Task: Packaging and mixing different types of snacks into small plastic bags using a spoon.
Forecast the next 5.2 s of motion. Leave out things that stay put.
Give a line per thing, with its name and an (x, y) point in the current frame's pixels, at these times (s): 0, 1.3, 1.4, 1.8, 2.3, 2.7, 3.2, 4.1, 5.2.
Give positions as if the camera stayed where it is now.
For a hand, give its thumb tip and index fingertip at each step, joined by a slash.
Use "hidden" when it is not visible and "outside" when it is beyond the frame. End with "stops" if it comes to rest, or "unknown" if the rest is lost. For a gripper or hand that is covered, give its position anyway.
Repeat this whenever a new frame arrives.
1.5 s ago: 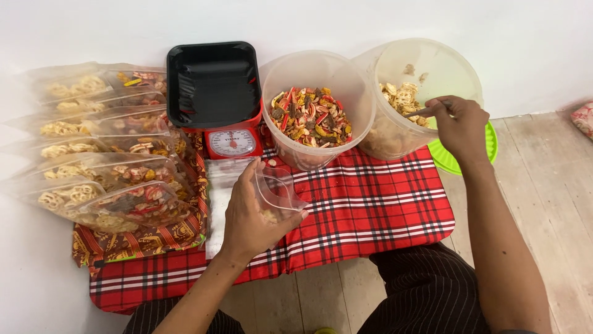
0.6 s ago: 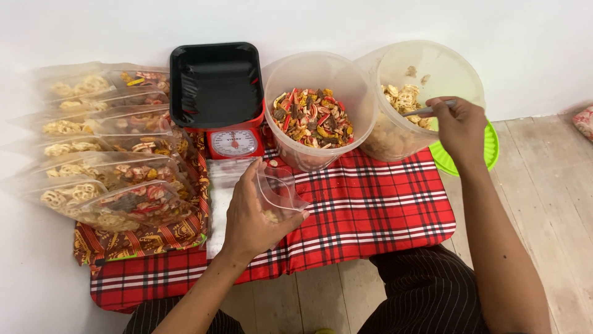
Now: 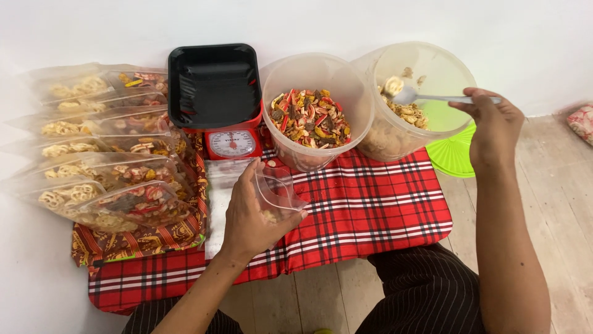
clear plastic zip bag: (276, 197) (264, 198) (265, 195) (265, 208) (291, 185) (288, 190) (286, 188) (289, 181) (301, 190)
metal spoon: (439, 97) (426, 109) (425, 122) (433, 129) stops
left hand: (303, 215)/(258, 160) (293, 213)/(240, 157) (292, 211)/(242, 157) (285, 195)/(229, 160) (288, 211)/(284, 185) (291, 217)/(287, 195) (290, 210)/(283, 193) (283, 207)/(283, 196) (297, 224)/(297, 208)
right hand: (475, 95)/(468, 94) (440, 106)/(430, 101) (435, 113)/(423, 121) (296, 234)/(287, 185) (310, 191)/(301, 181) (303, 205)/(298, 186) (302, 198)/(297, 183) (310, 205)/(302, 184) (299, 200)/(294, 193)

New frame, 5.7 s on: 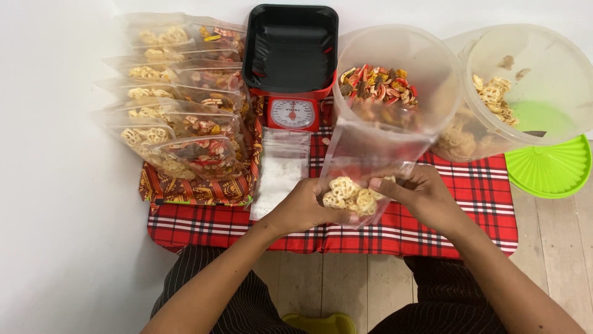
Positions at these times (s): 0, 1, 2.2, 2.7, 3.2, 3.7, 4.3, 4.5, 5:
clear plastic zip bag: (369, 165) (371, 164) (350, 149) (323, 169) (312, 171) (317, 175) stops
metal spoon: (532, 133) (532, 133) (532, 133) (532, 133) (532, 133) (520, 130) (512, 121) (513, 120) (514, 112)
left hand: (354, 220)/(357, 196) (358, 210)/(359, 180) (334, 170)/(337, 159) (353, 187)/(290, 134) (342, 187)/(289, 133) (332, 180)/(298, 128) (341, 180)/(304, 126) stops
right hand: (370, 185)/(361, 178) (373, 176)/(362, 169) (340, 209)/(338, 179) (327, 218)/(336, 185) (470, 146)/(461, 123) (517, 115)/(525, 111) (530, 107)/(509, 122) (536, 109)/(509, 121) (538, 108)/(514, 114)

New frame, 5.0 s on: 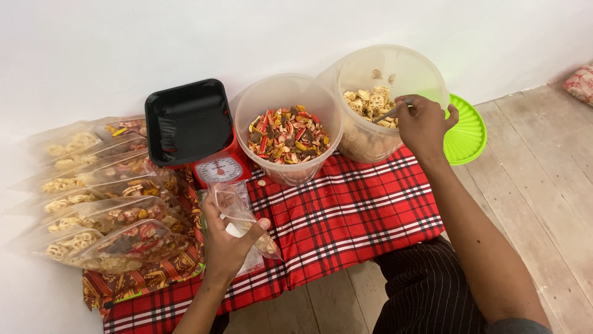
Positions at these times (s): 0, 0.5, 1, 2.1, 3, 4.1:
clear plastic zip bag: (243, 219) (243, 219) (245, 225) (265, 215) stops
metal spoon: (388, 113) (387, 110) (405, 105) (282, 193) (256, 206) (412, 73)
left hand: (264, 218)/(221, 186) (265, 219)/(222, 185) (271, 222)/(228, 185) (298, 240)/(244, 189) (283, 245)/(239, 197) (289, 234)/(238, 188)
right hand: (402, 105)/(389, 114) (407, 102)/(388, 111) (435, 94)/(424, 91) (301, 174)/(294, 178) (270, 218)/(258, 215) (461, 65)/(447, 67)

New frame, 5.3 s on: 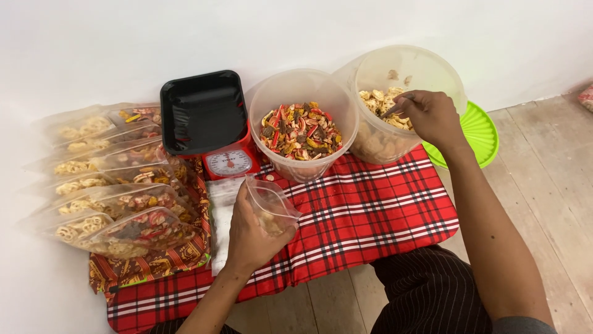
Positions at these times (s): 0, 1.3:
metal spoon: (393, 109) (411, 103)
right hand: (400, 102)/(393, 102) (451, 92)/(442, 85)

